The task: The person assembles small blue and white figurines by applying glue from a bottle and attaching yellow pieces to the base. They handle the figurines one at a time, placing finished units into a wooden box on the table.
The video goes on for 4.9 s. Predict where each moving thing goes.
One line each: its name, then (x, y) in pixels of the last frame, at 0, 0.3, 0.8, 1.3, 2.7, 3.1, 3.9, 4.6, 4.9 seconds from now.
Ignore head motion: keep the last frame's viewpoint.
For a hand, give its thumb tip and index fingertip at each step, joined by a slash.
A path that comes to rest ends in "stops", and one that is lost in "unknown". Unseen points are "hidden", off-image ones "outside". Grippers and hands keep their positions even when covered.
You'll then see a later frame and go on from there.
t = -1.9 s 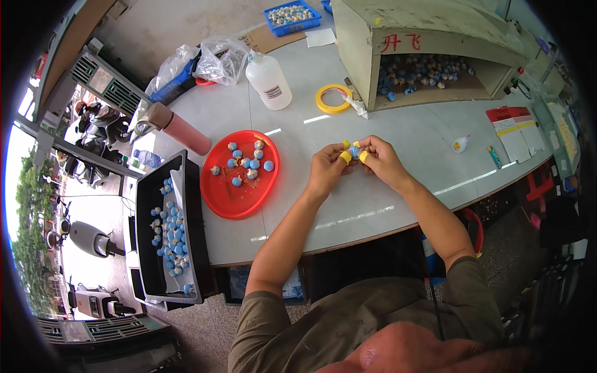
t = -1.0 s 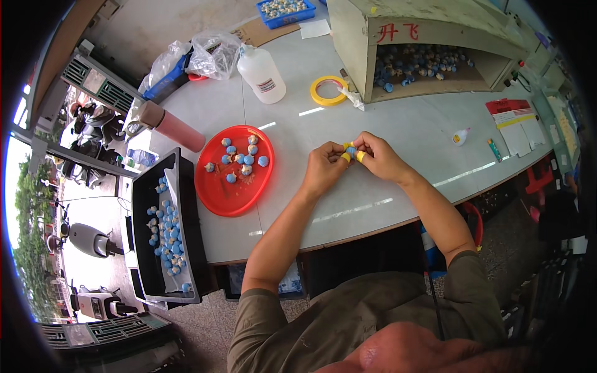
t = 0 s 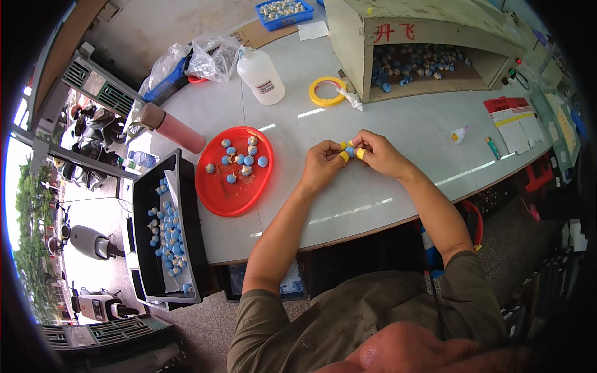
small glue bottle: (458, 135) (458, 135) (458, 135) (458, 135) (458, 135) (458, 135) (392, 164) (385, 177) (384, 177)
blue and white figurine: (349, 151) (350, 154) (347, 150) (295, 135) (248, 150) stops
blue and white figurine: hidden hidden hidden hidden (345, 148) (346, 150) (362, 168) stops
left hand: (345, 154)/(345, 150) (346, 156)/(345, 153) (339, 146)/(342, 142) (286, 137)/(297, 130) (348, 148)/(346, 146) (340, 149)/(347, 148) (360, 171)/(363, 164) (361, 171)/(364, 168) (359, 168)/(361, 164)
right hand: (357, 152)/(354, 148) (357, 155)/(355, 150) (353, 148)/(350, 150) (367, 134)/(362, 130) (353, 159)/(349, 130) (455, 137)/(477, 130) (385, 168)/(386, 160) (378, 176)/(382, 168) (377, 178)/(382, 170)

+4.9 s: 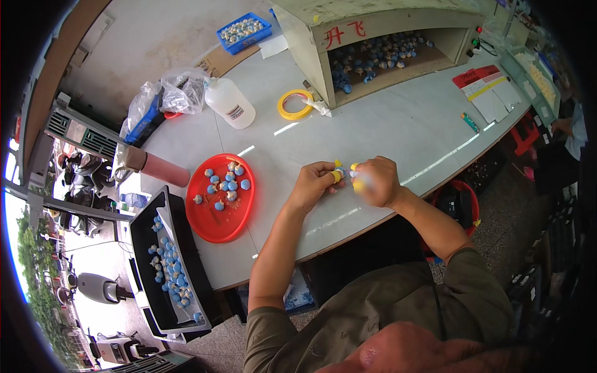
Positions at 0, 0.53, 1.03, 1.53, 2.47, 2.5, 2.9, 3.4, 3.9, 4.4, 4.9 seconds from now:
small glue bottle: (363, 177) (363, 177) (364, 178) (398, 136) (433, 114) stops
blue and white figurine: (340, 173) (341, 174) (340, 173) (336, 167) (332, 164) (332, 163) (329, 161) (330, 160) (323, 156) stops
left hand: (338, 173)/(340, 168) (338, 176)/(341, 169) (338, 175)/(341, 169) (331, 170)/(335, 161) (329, 165)/(329, 160) (330, 164)/(329, 160) (328, 162)/(327, 159) (328, 161)/(327, 157) (322, 158)/(321, 154) (318, 158)/(321, 154) (318, 155)/(322, 151)
right hand: (356, 179)/(359, 170) (355, 178)/(358, 169) (357, 178)/(359, 170) (395, 142)/(395, 131) (375, 106)/(371, 92) (369, 103)/(365, 89) (356, 87)/(352, 81) (364, 82)/(362, 77) (329, 145)/(327, 147) (331, 153)/(322, 147) (333, 153)/(326, 143)

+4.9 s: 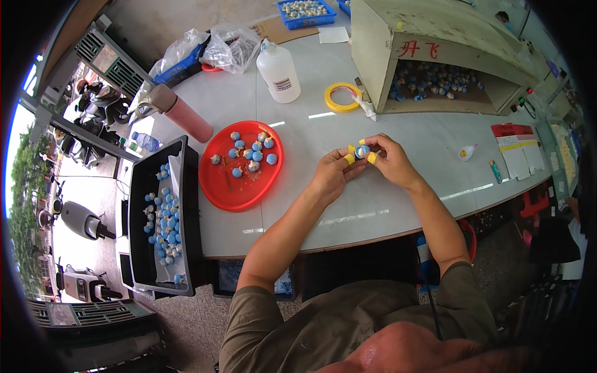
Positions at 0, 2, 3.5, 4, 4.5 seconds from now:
right hand: (368, 156)/(365, 144) (374, 156)/(373, 156) (360, 156)/(357, 160) stops

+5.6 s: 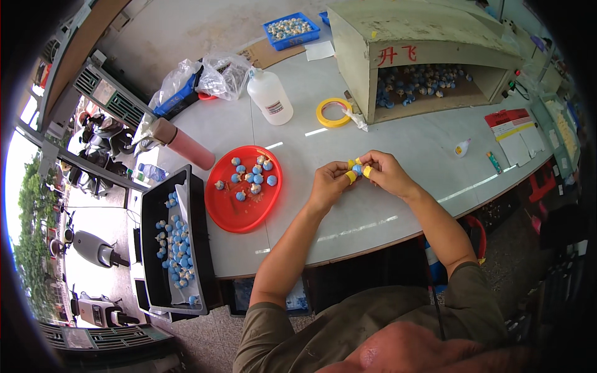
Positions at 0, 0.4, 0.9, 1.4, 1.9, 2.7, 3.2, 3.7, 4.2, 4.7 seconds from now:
blue and white figurine: (356, 170) (357, 173) (357, 171) (356, 169) (356, 172) (356, 172) (356, 172) (355, 173) (309, 157) hidden
small blue figurine piece: (358, 169) (359, 172) (358, 170) (359, 168) (357, 171) (357, 171) (357, 171) (356, 174) (310, 158) hidden
left hand: (353, 172)/(354, 167) (354, 175)/(354, 171) (354, 174)/(353, 169) (353, 172)/(352, 169) (352, 175)/(353, 171) (352, 176)/(352, 171) (352, 174)/(352, 168) (346, 169)/(347, 162) (302, 158)/(311, 153) (269, 162)/(280, 149)
right hand: (363, 168)/(358, 166) (363, 172)/(359, 169) (365, 172)/(358, 168) (365, 170)/(357, 165) (363, 173)/(358, 169) (364, 175)/(359, 170) (363, 174)/(359, 170) (362, 170)/(357, 173) (373, 152)/(368, 147) (396, 94)/(401, 84)

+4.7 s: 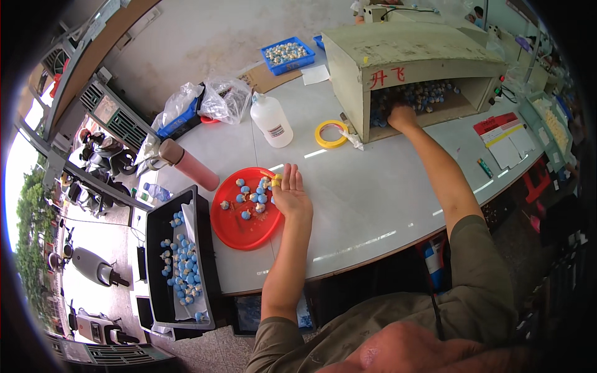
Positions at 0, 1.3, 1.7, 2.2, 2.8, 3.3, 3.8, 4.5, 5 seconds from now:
small glue bottle: hidden (452, 158) (400, 170) (393, 201) (390, 204) stops
blue and white figurine: hidden (354, 190) (359, 196) (367, 203) stops
left hand: (273, 181)/(283, 170) (349, 188)/(352, 186) (358, 196)/(357, 188) (366, 206)/(368, 198) (368, 209)/(370, 203) (361, 204)/(366, 199) stops
right hand: (390, 112)/(394, 103) (446, 160)/(457, 155) (395, 178)/(395, 167) (386, 203)/(387, 195) (382, 207)/(384, 199) stops

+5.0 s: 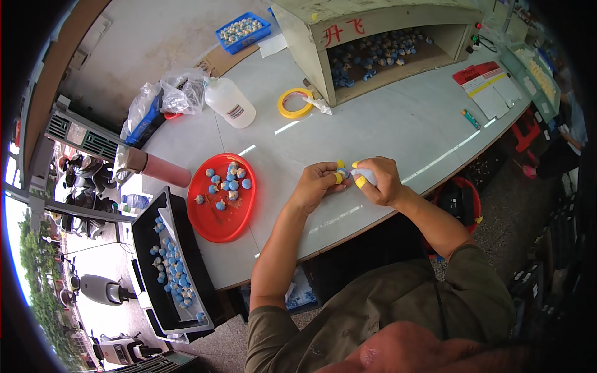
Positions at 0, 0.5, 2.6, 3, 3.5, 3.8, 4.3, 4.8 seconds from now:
small glue bottle: (366, 175) (404, 127) (427, 111) stops
blue and white figurine: (342, 173) (339, 166) (323, 150) (325, 148) (326, 150) (326, 151) (324, 154) hidden
left hand: (339, 175)/(343, 168) (333, 169)/(337, 160) (319, 153)/(321, 147) (320, 152)/(323, 145) (323, 154)/(322, 147) (324, 156)/(324, 148) (315, 153)/(324, 155) (317, 158)/(322, 160)
right hand: (359, 176)/(361, 167) (401, 131)/(403, 120) (332, 151)/(329, 141) (334, 150)/(332, 139) (336, 151)/(332, 142) (336, 152)/(332, 143) (323, 159)/(332, 155) (326, 153)/(328, 156)

